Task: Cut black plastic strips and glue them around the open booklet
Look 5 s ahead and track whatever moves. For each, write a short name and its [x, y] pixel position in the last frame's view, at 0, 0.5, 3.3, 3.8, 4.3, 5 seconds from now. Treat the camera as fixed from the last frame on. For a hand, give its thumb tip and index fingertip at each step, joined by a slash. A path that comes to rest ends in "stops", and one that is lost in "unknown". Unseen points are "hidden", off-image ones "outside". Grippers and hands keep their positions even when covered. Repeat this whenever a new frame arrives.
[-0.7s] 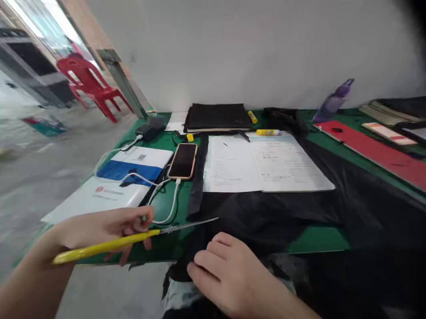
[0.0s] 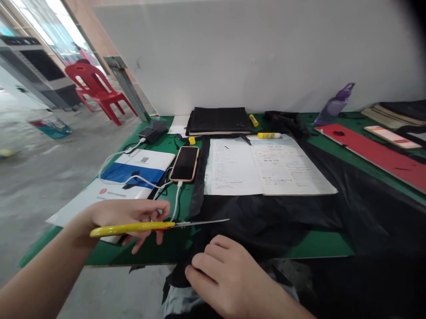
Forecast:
scissors with yellow and red handles: [174, 225] [178, 227] hidden hidden [179, 243] [204, 230]
large black plastic sheet: [280, 217] [281, 217] [301, 225] [286, 220] [287, 223] [293, 224]
right hand: [195, 277]/[194, 276] [194, 281]/[194, 280] [211, 295]/[216, 269] [212, 270]/[208, 270] [215, 278]/[208, 276] [217, 275]/[210, 275]

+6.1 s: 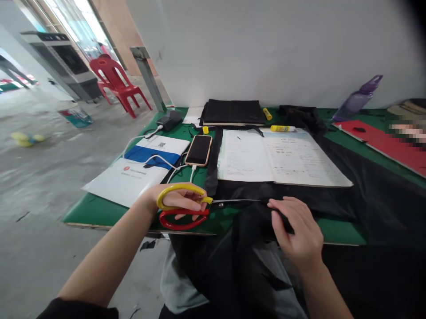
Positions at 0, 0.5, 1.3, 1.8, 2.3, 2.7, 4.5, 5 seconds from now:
right hand: [274, 215]/[270, 205] [279, 210]/[274, 204] [277, 212]/[273, 209] [277, 212]/[272, 209] [275, 213]/[271, 209] [274, 214]/[269, 210] [263, 219]/[263, 214] [267, 213]/[273, 227]

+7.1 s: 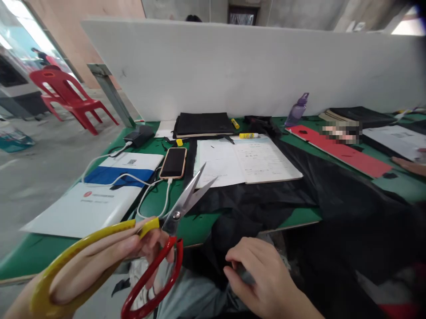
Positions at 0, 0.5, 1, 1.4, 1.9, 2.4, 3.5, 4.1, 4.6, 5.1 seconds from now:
scissors with yellow and red handles: [189, 208] [186, 217] [184, 224] [208, 212] [213, 204] [216, 202] [215, 205] [206, 208] [222, 212] [220, 204]
large black plastic sheet: [263, 203] [261, 197] [261, 194] [267, 194] [269, 194] [268, 195] [267, 191] [260, 199] [268, 192] [268, 192]
right hand: [230, 269]/[228, 267] [230, 246]/[223, 235] [234, 244]/[226, 241] [233, 245]/[228, 244] [232, 245]/[226, 245] [232, 246]/[227, 245] [245, 244]/[240, 225] [254, 225]/[264, 190] [241, 233]/[234, 224] [215, 239]/[209, 252]

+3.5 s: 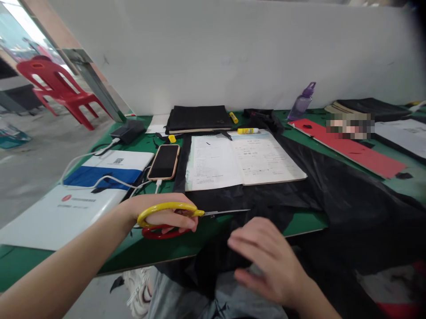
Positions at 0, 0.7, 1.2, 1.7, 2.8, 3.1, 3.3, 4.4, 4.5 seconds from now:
scissors with yellow and red handles: [204, 214] [194, 218] [211, 226] [210, 213] [199, 223] [196, 226] [199, 220] [225, 207] [228, 206]
large black plastic sheet: [265, 201] [258, 204] [267, 201] [267, 201] [262, 202] [263, 200] [264, 200] [267, 192] [267, 191]
left hand: [196, 228]/[192, 234] [181, 228]/[172, 240] [195, 242]/[200, 266] [202, 220]/[202, 255] unknown
right hand: [237, 264]/[231, 241] [250, 234]/[263, 193] [233, 251]/[225, 239] [200, 260]/[196, 269] [227, 248]/[220, 247] [234, 251]/[224, 246] [236, 251]/[227, 249] stops

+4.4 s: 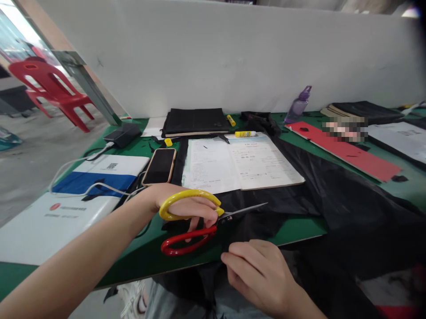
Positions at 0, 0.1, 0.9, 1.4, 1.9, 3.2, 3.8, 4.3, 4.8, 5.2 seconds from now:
scissors with yellow and red handles: [222, 216] [224, 215] [227, 219] [226, 221] [213, 237] [218, 197] [234, 168] [228, 169] [229, 169] [231, 167]
large black plastic sheet: [265, 200] [265, 200] [263, 204] [261, 204] [260, 206] [246, 206] stops
left hand: [221, 219]/[213, 231] [224, 219]/[213, 233] [225, 230]/[214, 232] [224, 230]/[211, 235] [209, 252]/[192, 254] [209, 224]/[214, 219] [168, 178]/[170, 177] [174, 187]/[177, 181] [177, 195]/[179, 193] [172, 207]/[177, 195]
right hand: [233, 261]/[225, 260] [233, 260]/[224, 260] [233, 268]/[224, 265] [280, 211]/[271, 202] [276, 214]/[268, 202] [224, 217]/[219, 206] [237, 171]/[237, 159] [233, 172]/[243, 169] [233, 179]/[244, 173] [235, 178]/[244, 171]

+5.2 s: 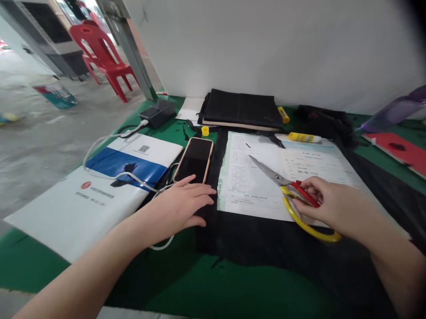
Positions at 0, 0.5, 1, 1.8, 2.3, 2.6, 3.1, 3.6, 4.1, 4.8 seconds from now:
scissors with yellow and red handles: [286, 184] [296, 170] [292, 173] [292, 174] [291, 174] [292, 174] [293, 174] [322, 167] [377, 256] [357, 232]
left hand: [206, 223]/[213, 207] [208, 232]/[213, 209] [202, 221]/[210, 208] [206, 208]/[210, 211] [199, 233]/[214, 207] [196, 256]/[219, 206] [224, 214]/[226, 203] [223, 212]/[228, 208] [218, 203]/[226, 197] [195, 177]/[190, 154]
right hand: [292, 202]/[306, 195] [301, 187]/[314, 178] [296, 190]/[306, 185] [296, 189]/[306, 184] [296, 190]/[307, 185] [296, 190]/[304, 182] [298, 191]/[305, 184] [322, 191]/[316, 184] [333, 261]/[334, 246] [334, 239]/[347, 233]

